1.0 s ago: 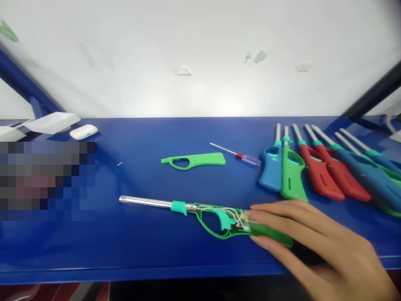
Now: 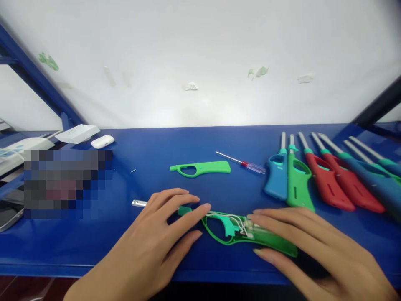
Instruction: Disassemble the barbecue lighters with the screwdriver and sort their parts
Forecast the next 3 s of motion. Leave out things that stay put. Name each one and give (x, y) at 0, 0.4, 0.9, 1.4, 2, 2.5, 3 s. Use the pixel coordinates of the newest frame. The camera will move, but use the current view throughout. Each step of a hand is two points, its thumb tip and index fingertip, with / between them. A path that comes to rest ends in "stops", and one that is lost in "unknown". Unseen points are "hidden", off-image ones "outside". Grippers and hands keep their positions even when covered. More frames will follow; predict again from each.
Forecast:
left hand: (191, 227)/(211, 208) (193, 230)/(217, 213) (190, 230)/(219, 216) (192, 231)/(214, 220) (182, 230)/(216, 224) (182, 232)/(216, 229) (187, 233)/(212, 230)
right hand: (263, 250)/(254, 222) (245, 255)/(234, 222) (245, 250)/(236, 224) (247, 248)/(237, 226) (239, 243)/(231, 222) (248, 247)/(237, 227) (246, 224)/(231, 197)

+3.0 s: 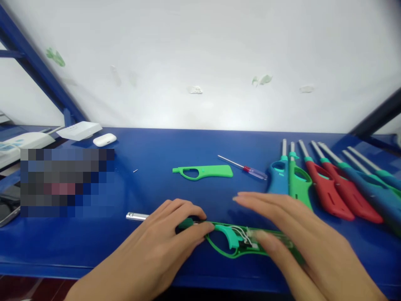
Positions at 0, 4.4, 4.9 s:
green barbecue lighter: (224, 235) (222, 239) (219, 243)
green lighter casing half: (204, 171) (245, 241) (237, 248)
left hand: (190, 236)/(215, 234) (200, 239)/(213, 222) (183, 236)/(212, 229)

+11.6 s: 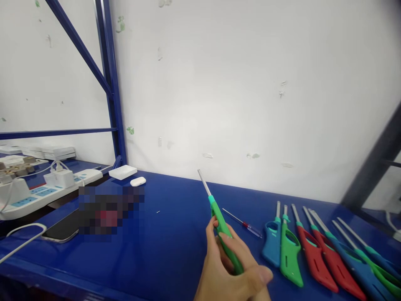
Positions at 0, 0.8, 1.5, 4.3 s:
green barbecue lighter: (220, 224) (221, 222) (222, 217) (202, 226)
green lighter casing half: hidden hidden (228, 233) (210, 247)
left hand: (265, 272)/(219, 219) (263, 270)/(223, 222) (225, 217)/(220, 213) (197, 197)/(207, 214)
right hand: (229, 244)/(222, 235) (224, 240)/(219, 227) (230, 224)/(218, 242) unknown

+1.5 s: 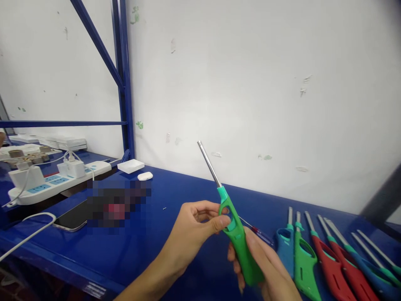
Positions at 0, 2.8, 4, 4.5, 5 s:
green barbecue lighter: (232, 219) (213, 228) (223, 229) (217, 225) (236, 229)
green lighter casing half: (239, 237) (222, 251) (235, 245) (232, 237) (243, 235)
left hand: (240, 222)/(231, 216) (212, 198)/(222, 217) (227, 210)/(230, 214) (217, 200)/(217, 208) (174, 200)/(174, 193)

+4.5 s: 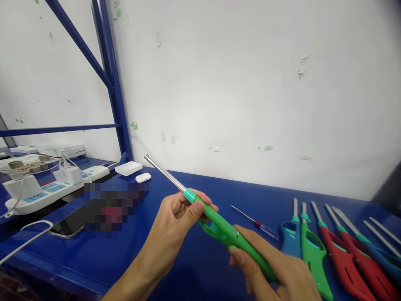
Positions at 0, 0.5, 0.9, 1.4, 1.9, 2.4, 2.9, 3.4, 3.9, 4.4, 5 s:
green barbecue lighter: (214, 222) (238, 225) (228, 238) (229, 241) (229, 241) (224, 232) (225, 232) (218, 249) (223, 253) (208, 241) (208, 241)
green lighter casing half: (231, 235) (245, 230) (236, 246) (241, 254) (241, 252) (233, 236) (242, 239) (230, 257) (242, 266) (253, 270) (253, 270)
small screwdriver with purple and red handle: (257, 224) (257, 224) (257, 224) (257, 224) (257, 224) (257, 224) (257, 224) (257, 224) (250, 230) (308, 245) (289, 242)
left hand: (209, 197)/(212, 205) (171, 199)/(171, 192) (168, 217)/(165, 212) (170, 229)/(176, 227) (163, 232)/(173, 226) (178, 209)/(181, 220) (198, 216)/(204, 221) (212, 230)/(221, 235) (235, 253)/(252, 258) (235, 252)/(244, 226) (241, 261)/(256, 232)

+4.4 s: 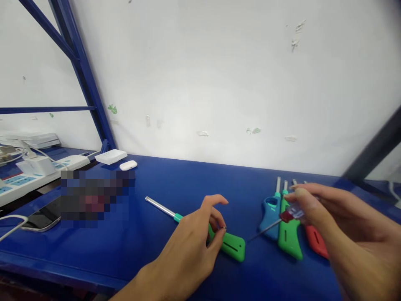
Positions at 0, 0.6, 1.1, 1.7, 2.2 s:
small screwdriver with purple and red handle: (284, 217) (265, 216) (264, 216) (255, 226) hidden
left hand: (218, 229)/(227, 205) (224, 237)/(238, 210) (225, 239)/(240, 211) (228, 240)/(243, 214) (235, 242)/(254, 219)
right hand: (294, 197)/(296, 187) (278, 195)/(278, 192) (274, 193)/(275, 189) (270, 217)/(258, 205) (279, 227)/(255, 210)

